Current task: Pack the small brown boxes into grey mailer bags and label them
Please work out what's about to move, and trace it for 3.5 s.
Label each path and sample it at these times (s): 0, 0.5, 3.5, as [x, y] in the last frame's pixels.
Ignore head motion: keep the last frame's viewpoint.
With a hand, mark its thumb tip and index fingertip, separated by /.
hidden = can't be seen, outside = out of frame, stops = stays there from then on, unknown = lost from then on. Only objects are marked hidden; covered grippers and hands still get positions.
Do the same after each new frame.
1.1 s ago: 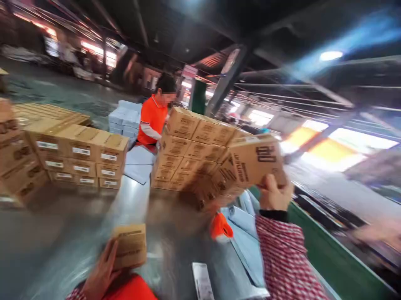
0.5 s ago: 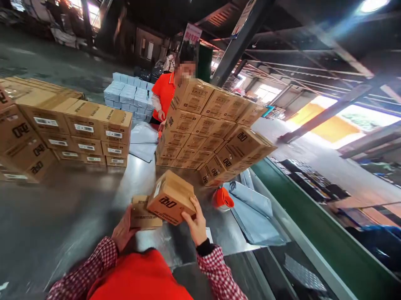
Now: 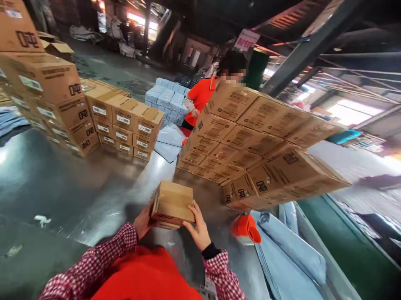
small brown cardboard box: [164, 223] [156, 207] hidden
brown cardboard box with black logo: [174, 203] [183, 206] [165, 192]
left hand: [158, 220]/[155, 200] [161, 227]/[158, 210] unknown
right hand: [184, 220]/[187, 207] [182, 231]/[184, 220] unknown

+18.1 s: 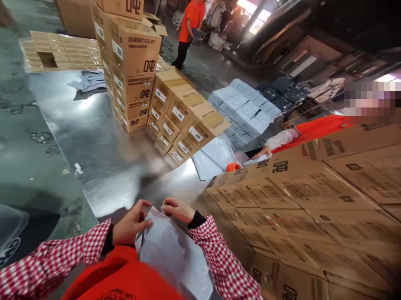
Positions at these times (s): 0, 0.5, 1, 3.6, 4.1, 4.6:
grey mailer bag: [172, 254] [172, 256] [169, 248] [249, 285] stops
left hand: [153, 220]/[150, 208] [166, 294]/[186, 265] [163, 270]/[184, 254] unknown

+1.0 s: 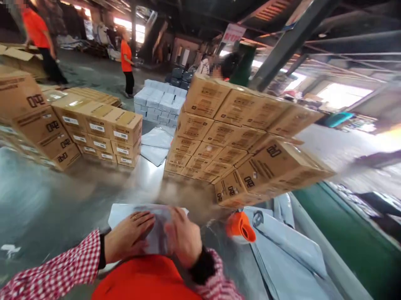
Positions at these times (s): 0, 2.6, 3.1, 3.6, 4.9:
grey mailer bag: [149, 228] [212, 206] stops
strip of white shipping labels: hidden [202, 271] [199, 273] outside outside
right hand: [162, 226]/[163, 209] [194, 285]/[209, 285] [195, 288]/[205, 282] outside unknown

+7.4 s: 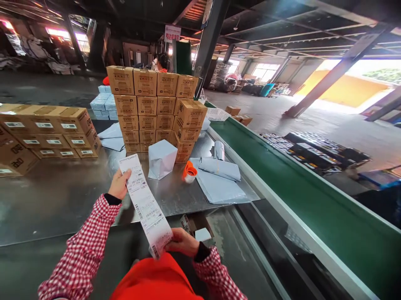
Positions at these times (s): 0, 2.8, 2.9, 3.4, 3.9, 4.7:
strip of white shipping labels: [145, 205] [143, 206] [148, 206] [154, 207] [154, 210] [138, 213]
left hand: [135, 171]/[133, 169] [130, 169]/[129, 165] [136, 176]/[134, 172] [153, 194]/[155, 191] [137, 184]/[137, 183] [122, 173]/[121, 171]
right hand: [162, 247]/[159, 244] [167, 253]/[161, 249] [168, 235]/[164, 231] [161, 216]/[159, 201] [161, 221]/[160, 214] [163, 257]/[161, 250]

